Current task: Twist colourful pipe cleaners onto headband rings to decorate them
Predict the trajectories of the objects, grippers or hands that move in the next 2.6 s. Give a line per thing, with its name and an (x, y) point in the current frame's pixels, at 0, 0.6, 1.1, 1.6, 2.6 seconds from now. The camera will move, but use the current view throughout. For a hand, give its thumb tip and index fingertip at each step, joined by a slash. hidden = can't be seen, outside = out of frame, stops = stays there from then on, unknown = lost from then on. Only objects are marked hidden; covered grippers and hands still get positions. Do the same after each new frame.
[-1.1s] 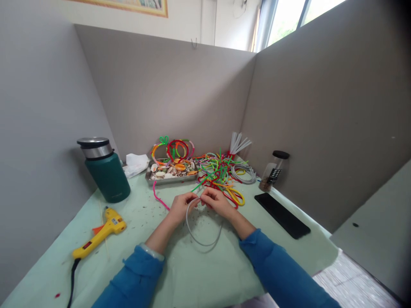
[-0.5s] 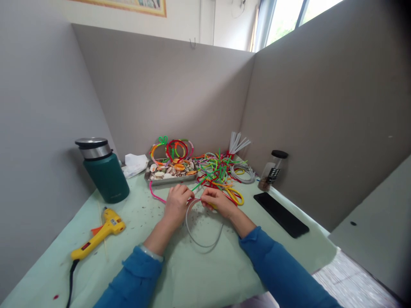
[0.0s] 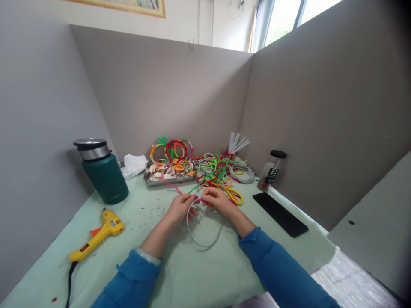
grey headband with yellow-wrapped end: (192, 239) (190, 246) (187, 249) (187, 242) (182, 247)
pink pipe cleaner: (177, 188) (186, 169) (221, 206) (166, 191) (182, 174)
left hand: (199, 196)/(199, 200) (198, 196)/(193, 195) (201, 198)/(198, 197) (196, 201)/(197, 203) (200, 205)/(197, 207)
right hand: (202, 197)/(205, 200) (197, 204)/(200, 207) (194, 204)/(195, 206) (196, 200)/(198, 202) (197, 201)/(200, 202)

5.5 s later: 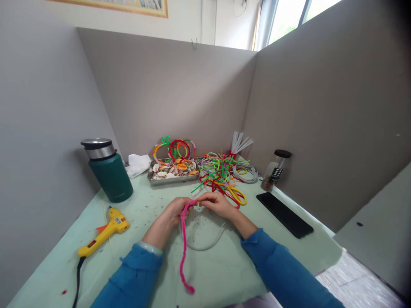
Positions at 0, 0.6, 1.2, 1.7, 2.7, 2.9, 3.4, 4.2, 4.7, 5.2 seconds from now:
grey headband with yellow-wrapped end: (191, 247) (191, 247) (192, 245) (187, 242) (188, 241) (189, 241) (187, 253) (188, 239) stops
pink pipe cleaner: hidden (188, 255) (192, 263) (193, 256) (200, 251) (202, 246) (193, 179) (186, 179) (186, 179) (193, 178)
right hand: (200, 203)/(196, 202) (202, 202)/(196, 202) (203, 202)/(197, 201) (202, 204)/(199, 204) (201, 204)/(200, 204) (201, 202)/(201, 203) (201, 209)/(200, 210) (202, 198)/(203, 200) stops

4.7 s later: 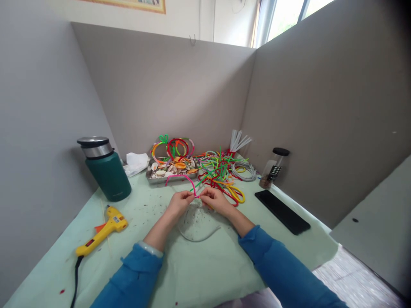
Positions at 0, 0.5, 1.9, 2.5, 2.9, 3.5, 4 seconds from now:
grey headband with yellow-wrapped end: (184, 237) (185, 239) (186, 241) (187, 243) (186, 245) (186, 245) (184, 240)
pink pipe cleaner: (185, 177) (191, 176) (203, 182) (204, 182) (206, 184) (202, 182) (203, 181)
left hand: (198, 195)/(196, 199) (197, 198)/(195, 201) (197, 200)/(200, 200) (200, 202)/(201, 205) (201, 203)/(201, 206) (200, 204)/(199, 207) (199, 194)/(196, 203)
right hand: (201, 197)/(201, 199) (200, 199)/(202, 200) (199, 201)/(201, 202) (200, 196)/(201, 199) (200, 195)/(206, 201) (197, 205)/(198, 206) (200, 203)/(198, 198)

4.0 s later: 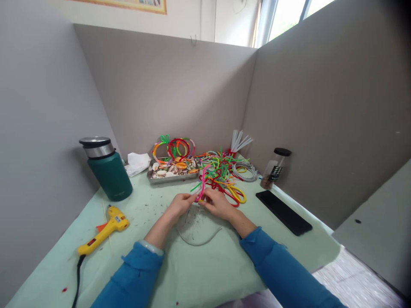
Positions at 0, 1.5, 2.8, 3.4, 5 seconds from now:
pink pipe cleaner: (204, 181) (184, 224) (190, 181) (184, 185) (179, 198)
left hand: (200, 195)/(196, 203) (198, 198)/(198, 194) (198, 200)/(199, 200) (196, 199)/(198, 200) (200, 203)/(197, 205)

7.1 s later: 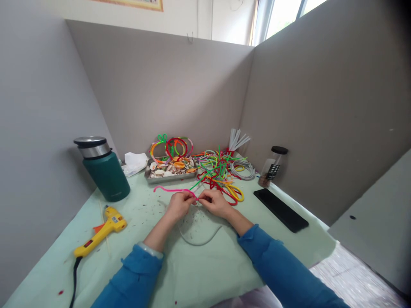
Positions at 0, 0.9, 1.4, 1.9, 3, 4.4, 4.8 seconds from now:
pink pipe cleaner: (175, 190) (175, 190) (172, 230) (179, 226) (172, 190) (172, 196) (171, 197)
left hand: (196, 198)/(196, 203) (195, 195)/(195, 203) (200, 199)/(192, 205) (198, 202)/(196, 207) (198, 196)/(192, 194) (195, 199)/(195, 200) (196, 199)/(196, 201)

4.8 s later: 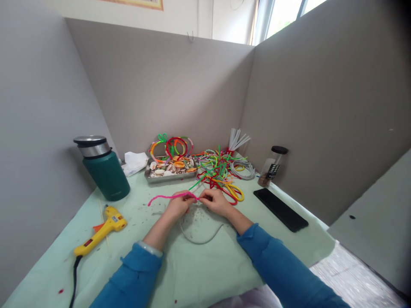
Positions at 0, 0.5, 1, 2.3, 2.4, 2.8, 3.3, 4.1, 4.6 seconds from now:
pink pipe cleaner: (171, 197) (172, 199) (175, 226) (180, 217) (180, 216) (180, 218) (181, 222) (185, 221) (185, 222)
left hand: (196, 198)/(196, 201) (195, 194)/(195, 200) (198, 199)/(194, 199) (188, 193)/(190, 197) (187, 193)/(189, 196) (189, 194)/(191, 194) (189, 197)/(191, 195) (192, 196)/(192, 199) (193, 197)/(193, 200)
right hand: (201, 200)/(200, 202) (200, 201)/(199, 202) (200, 201)/(199, 203) (207, 185)/(202, 193) (205, 188)/(202, 193) (202, 193)/(202, 196) (201, 197)/(200, 200) (201, 196)/(203, 199) (246, 197)/(251, 186)

